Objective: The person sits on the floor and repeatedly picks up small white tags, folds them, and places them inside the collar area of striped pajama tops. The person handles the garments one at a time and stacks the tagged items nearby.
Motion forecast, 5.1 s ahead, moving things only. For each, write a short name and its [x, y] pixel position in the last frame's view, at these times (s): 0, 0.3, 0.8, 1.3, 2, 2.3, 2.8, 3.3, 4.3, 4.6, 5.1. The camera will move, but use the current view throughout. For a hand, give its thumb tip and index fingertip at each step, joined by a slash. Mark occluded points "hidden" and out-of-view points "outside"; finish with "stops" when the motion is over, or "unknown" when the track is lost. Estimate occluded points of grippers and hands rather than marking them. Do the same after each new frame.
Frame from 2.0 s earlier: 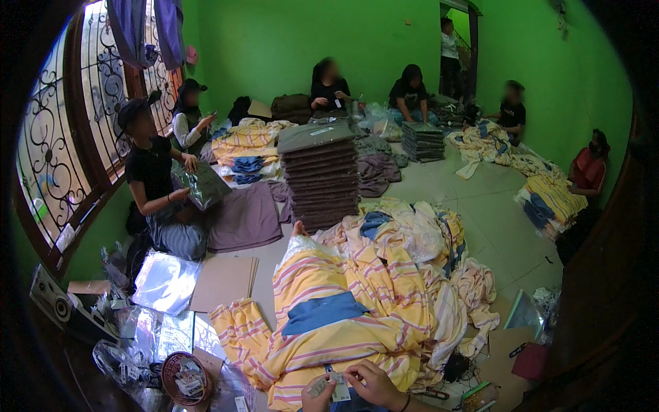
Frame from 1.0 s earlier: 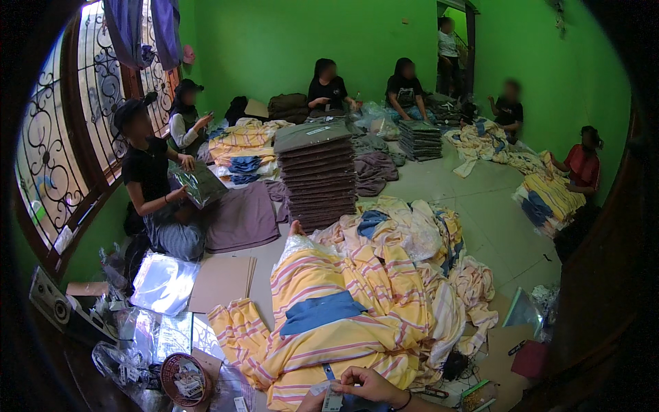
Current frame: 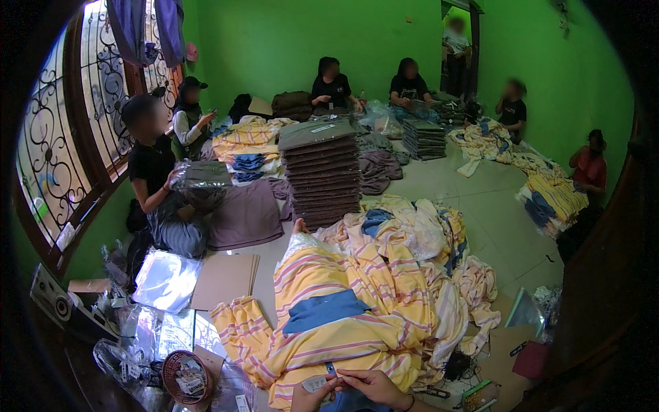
bunch of white tags: [314, 384] [320, 387] [319, 386] [321, 392] [323, 389] [324, 388] [325, 390] [327, 391] [337, 397] [335, 398] [337, 392]
left hand: [333, 381]/[336, 381] [336, 381]/[337, 377] [333, 379]/[334, 377] [340, 384]/[339, 381] [341, 381]/[341, 378] [343, 383]/[342, 380] [343, 384]/[341, 379] [346, 384]/[344, 379] [351, 399]/[353, 394] [349, 401]/[352, 390] [353, 394]/[348, 389]
right hand: [346, 379]/[338, 374] [347, 376]/[343, 375] [345, 377]/[341, 375] [350, 381]/[346, 379] [348, 378]/[345, 377] [349, 377]/[346, 378] [351, 379]/[348, 378] [352, 377]/[348, 378] [353, 390]/[352, 382] [449, 349]/[451, 346] [440, 363]/[443, 362]

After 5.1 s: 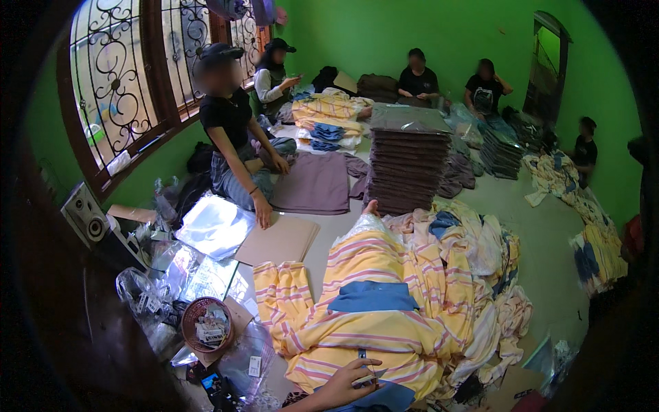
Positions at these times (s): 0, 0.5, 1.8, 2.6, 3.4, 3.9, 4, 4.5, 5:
yellow striped top with blue collar: [368, 346] [367, 346] [365, 347] [367, 344] [385, 353] [385, 356] [381, 353] [376, 349] [375, 344]
bunch of white tags: [364, 382] [366, 385] [363, 377] [356, 374] [342, 372] [342, 368] [339, 367] [350, 373] [355, 376]
left hand: [378, 388]/[375, 382] [378, 389]/[383, 382] [377, 380]/[381, 375] [369, 371]/[370, 368] [353, 369]/[354, 370] [359, 366]/[362, 363] [355, 367]/[360, 363] [366, 373]/[374, 357] [371, 377]/[373, 352]
right hand: [455, 382]/[457, 382] [438, 363]/[439, 362] [431, 362]/[430, 360] [377, 377]/[380, 371] [367, 382]/[367, 374] [367, 383]/[371, 375] [371, 380]/[374, 372] [383, 373]/[384, 367] [376, 385]/[373, 378]

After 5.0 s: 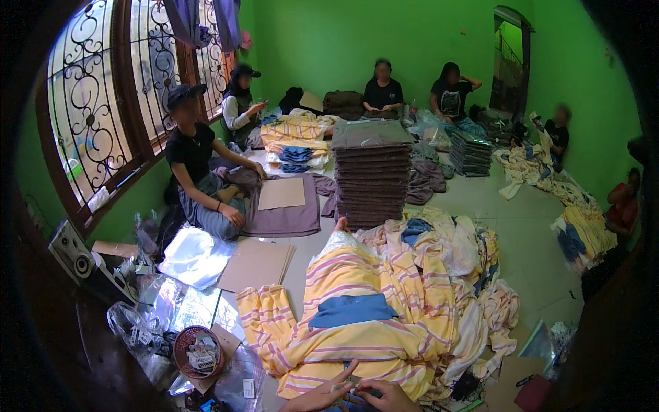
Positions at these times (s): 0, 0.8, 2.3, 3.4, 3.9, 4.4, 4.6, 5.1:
bunch of white tags: [340, 386] [334, 387] [347, 410] outside outside outside [334, 395] [334, 392]
single white hang tag: hidden [359, 383] [379, 380] [374, 376] stops
left hand: [355, 385]/[355, 362] [339, 369]/[350, 366] outside/[354, 403] outside/[356, 408] outside/[355, 407] outside/[356, 407] [344, 401]/[345, 394] [344, 396]/[346, 391]
right hand: [363, 393]/[359, 387] [383, 374]/[385, 369] [362, 395]/[361, 388] [356, 401]/[355, 398] [357, 398]/[356, 394] [352, 399]/[350, 395] stops

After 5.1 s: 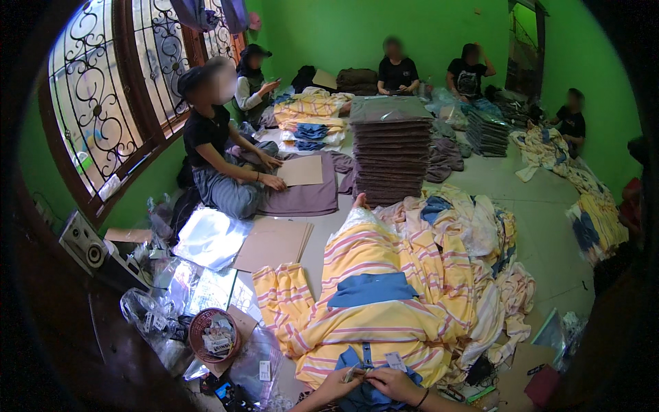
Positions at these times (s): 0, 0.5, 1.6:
bunch of white tags: [351, 375] [354, 374] [309, 357]
left hand: [361, 379]/[363, 373] [364, 377]/[361, 373] [316, 366]/[316, 349]
right hand: [368, 382]/[368, 377] [364, 383]/[367, 374] [420, 363]/[429, 354]

